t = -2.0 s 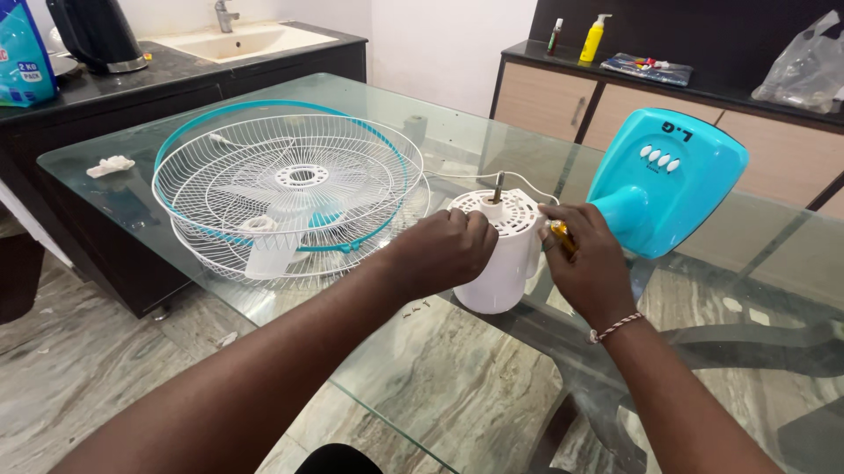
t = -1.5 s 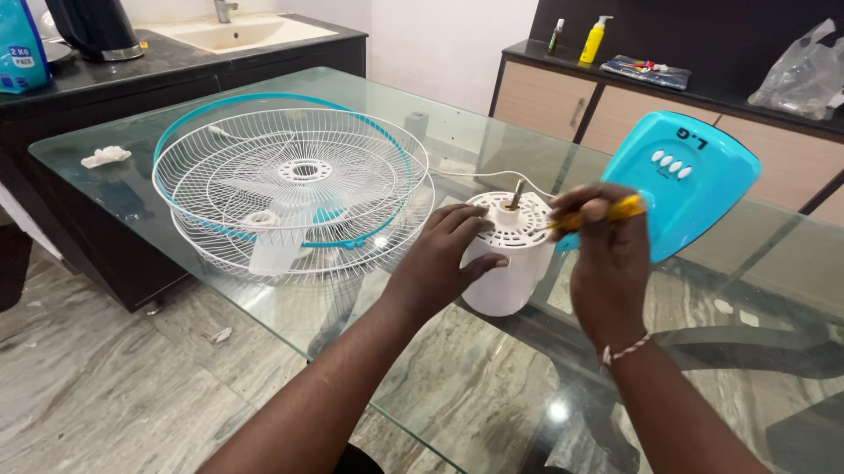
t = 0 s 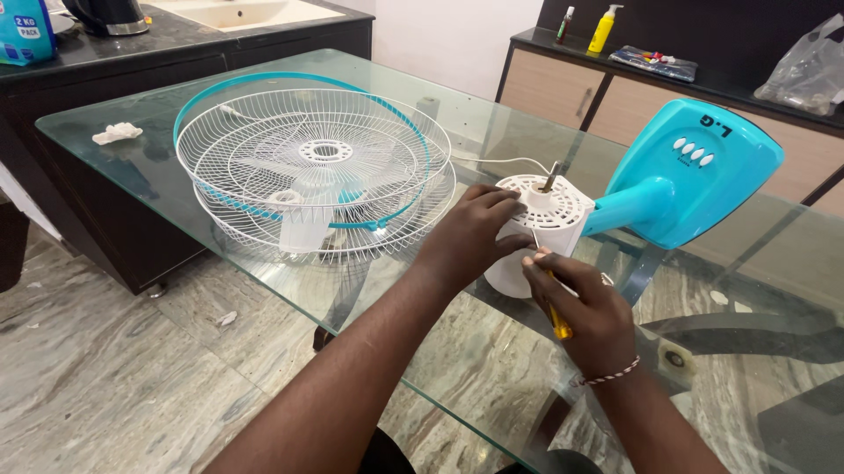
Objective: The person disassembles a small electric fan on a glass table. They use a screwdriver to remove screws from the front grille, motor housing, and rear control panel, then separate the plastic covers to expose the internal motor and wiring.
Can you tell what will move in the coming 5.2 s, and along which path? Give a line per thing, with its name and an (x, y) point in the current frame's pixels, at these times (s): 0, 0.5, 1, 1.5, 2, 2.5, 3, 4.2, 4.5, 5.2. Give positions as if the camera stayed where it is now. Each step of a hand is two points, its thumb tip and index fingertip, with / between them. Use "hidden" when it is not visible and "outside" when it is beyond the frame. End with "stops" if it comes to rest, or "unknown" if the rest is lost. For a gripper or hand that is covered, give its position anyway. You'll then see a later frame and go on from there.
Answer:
teal fan body with white motor housing: (626, 208) (616, 211) (610, 207) (652, 190) (659, 189) (656, 190) (655, 192) (644, 201) (646, 203) (639, 200)
yellow-handled screwdriver: (551, 300) (545, 299) (564, 287) (594, 188) (605, 189) (606, 194) (605, 197) (604, 199) (602, 209) (598, 200)
left hand: (526, 243)/(518, 205) (519, 239)/(515, 207) (517, 237)/(502, 195) (519, 195)/(511, 205) (521, 199)/(515, 201) (518, 191)/(514, 192) (516, 196)/(501, 199) (517, 214)/(510, 226) (525, 215)/(509, 233) (526, 208)/(506, 217)
right hand: (530, 283)/(526, 261) (540, 278)/(518, 259) (540, 280)/(535, 269) (576, 185)/(588, 217) (572, 197)/(579, 207) (593, 211)/(581, 204) (588, 204)/(578, 207) (570, 193)/(568, 202) (566, 201)/(566, 198) (561, 194)/(574, 190)

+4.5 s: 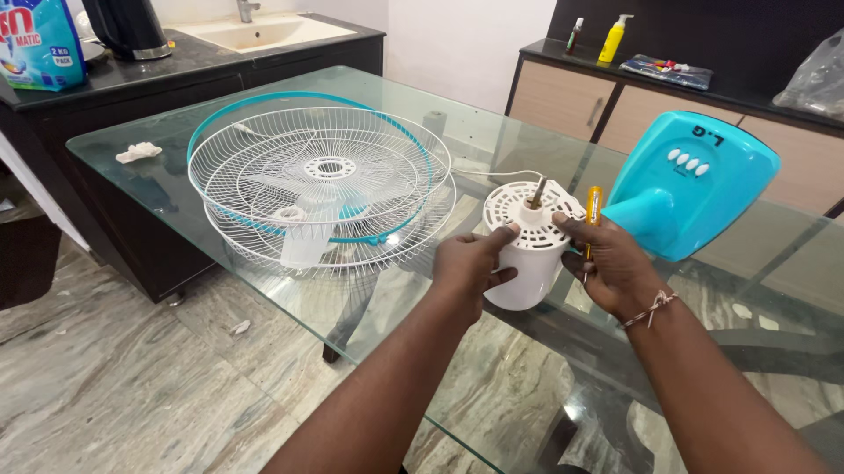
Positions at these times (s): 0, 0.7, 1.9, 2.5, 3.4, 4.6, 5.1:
teal fan body with white motor housing: (633, 215) (628, 212) (616, 215) (605, 217) (586, 218) (580, 214) (579, 212)
yellow-handled screwdriver: (591, 221) (586, 212) (550, 212) (541, 205) (484, 272) (476, 263) (484, 263)
round white perforated motor cover: (530, 216) (525, 202) (503, 198) (495, 201) (498, 197) stops
left hand: (514, 228)/(500, 245) (515, 221)/(498, 230) (492, 213)/(481, 222) (481, 218)/(476, 227) (471, 211)/(470, 226) (473, 204)/(479, 220) (476, 201)/(481, 221)
right hand: (554, 214)/(556, 211) (548, 207)/(563, 203) (516, 212)/(528, 195) (513, 205)/(524, 202) (487, 294)/(469, 265) (470, 277)/(457, 247) (484, 267)/(465, 240)

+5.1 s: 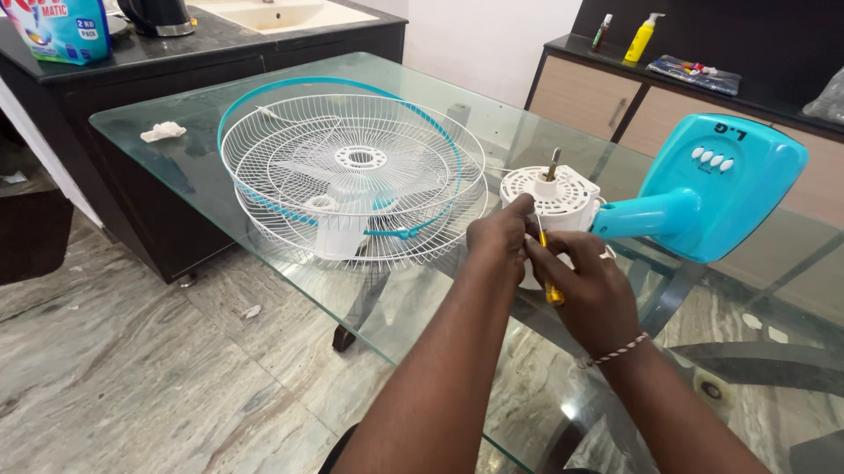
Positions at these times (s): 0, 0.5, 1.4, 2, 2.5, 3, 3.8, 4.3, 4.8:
teal fan body with white motor housing: (636, 216) (646, 217) (677, 221) (677, 221) (680, 226) (709, 218) (676, 236) (676, 236) (683, 226)
yellow-handled screwdriver: (546, 263) (560, 250) (592, 195) (564, 176) (609, 188) (678, 212) (635, 251) (637, 258) (635, 211)
round white perforated motor cover: (549, 191) (549, 189) (549, 201) (537, 201) (549, 198) (568, 196) (525, 325) (535, 347) (550, 348)
left hand: (529, 199)/(532, 219) (536, 204)/(536, 216) (533, 207)/(529, 225) (536, 203)/(531, 223) (543, 196)/(537, 210) (538, 193)/(536, 205) (487, 308)/(493, 315) (504, 333)/(491, 340) (497, 266)/(497, 247)
right hand: (544, 267)/(530, 239) (552, 252)/(540, 233) (586, 185)/(583, 184) (546, 183)/(551, 180) (600, 171)/(602, 172) (652, 202)/(655, 206) (608, 252)/(605, 239) (608, 259)/(606, 245) (617, 218)/(608, 212)

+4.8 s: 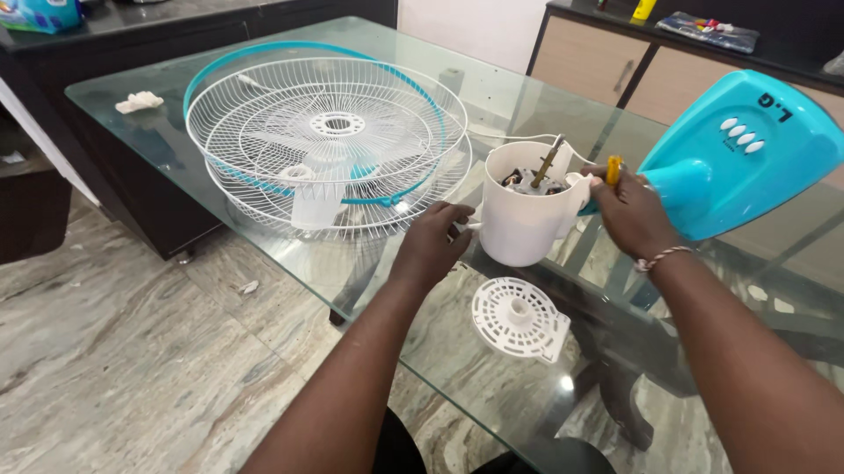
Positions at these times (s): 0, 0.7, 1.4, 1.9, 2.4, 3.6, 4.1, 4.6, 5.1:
teal fan body with white motor housing: (662, 187) (646, 145) (636, 152) (652, 163) (708, 200) (706, 216) (703, 221) (693, 226) (695, 221)
yellow-handled screwdriver: (613, 174) (566, 120) (546, 110) (565, 119) (620, 160) (706, 278) (634, 323) stops
small white oscillation knob: (468, 226) (475, 219) (477, 214) (486, 223) (547, 254) (557, 269) (555, 273) (551, 274) (561, 270)
left hand: (471, 236)/(471, 216) (477, 222)/(468, 221) (482, 209)/(478, 232) (495, 222)/(478, 235) (553, 257)/(531, 262) (565, 270)/(540, 276) (562, 282)/(546, 272) (551, 275)/(552, 267) (562, 284)/(551, 268)
right hand: (595, 182)/(586, 176) (586, 147)/(588, 154) (565, 146)/(573, 148) (573, 151)/(580, 161) (618, 183)/(635, 200) (656, 260)/(667, 263) (673, 279)/(672, 259) (570, 291)/(658, 227) (590, 270)/(650, 228)

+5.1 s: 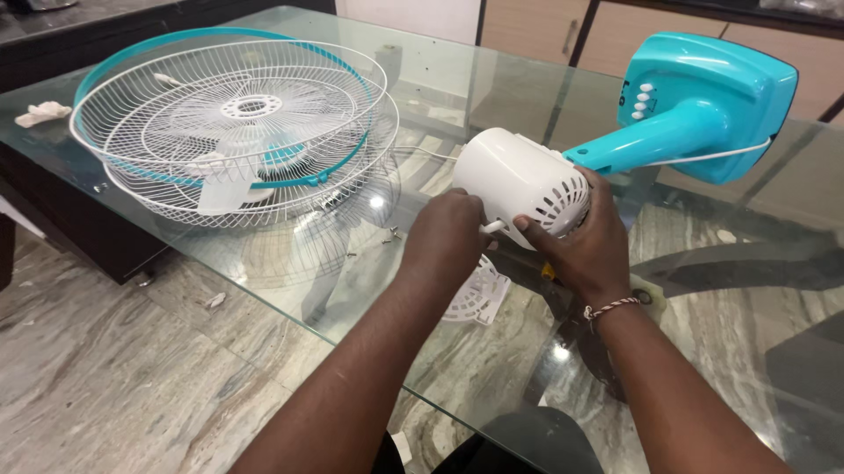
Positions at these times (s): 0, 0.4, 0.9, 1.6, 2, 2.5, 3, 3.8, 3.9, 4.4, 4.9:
small white oscillation knob: (489, 228) (496, 220) (492, 222) (485, 224) (487, 224) (479, 229) (476, 222) (471, 230) (472, 231) stops
left hand: (493, 243)/(481, 227) (499, 218)/(494, 245) (486, 237)/(485, 244) (498, 232)/(475, 227) (485, 234)/(479, 209) (494, 244)/(461, 217) (486, 221)/(467, 228) (477, 249)/(460, 226) (488, 253)/(463, 227) (488, 244)/(457, 228) (481, 226)/(466, 232)
right hand: (514, 222)/(572, 168) (521, 211)/(575, 163) (509, 212)/(575, 159) (507, 214)/(572, 159) (504, 216)/(570, 160) (504, 224)/(566, 165) (502, 222)/(561, 163) stops

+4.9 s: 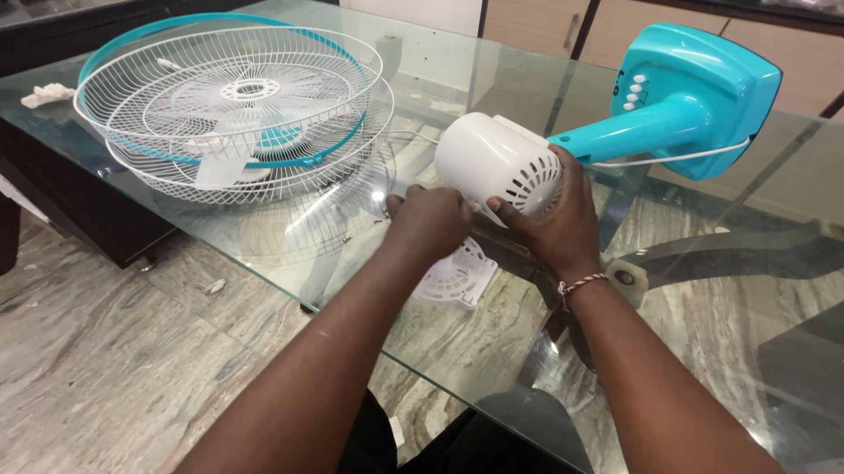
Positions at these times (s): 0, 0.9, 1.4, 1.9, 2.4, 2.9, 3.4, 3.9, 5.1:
teal fan body with white motor housing: (596, 140) (623, 139) (616, 138) (614, 139) (612, 142) (615, 137) (617, 135) (622, 133) (641, 125)
small white oscillation knob: (472, 208) (463, 213) (467, 211) (467, 212) (471, 214) (471, 214) (477, 211) (468, 205) (439, 203)
left hand: (476, 207)/(462, 213) (469, 221)/(469, 213) (475, 221)/(462, 212) (463, 216)/(454, 217) (474, 218)/(463, 214) (467, 221)/(463, 206) (475, 215)/(468, 193) (466, 212)/(462, 195) (441, 203)/(428, 185)
right hand: (490, 205)/(554, 146) (496, 181)/(568, 128) (465, 170)/(476, 123) (472, 173)/(482, 132) (459, 182)/(447, 156) (477, 193)/(464, 151) (480, 187)/(468, 146) (484, 186)/(470, 144) (580, 118)/(570, 106)

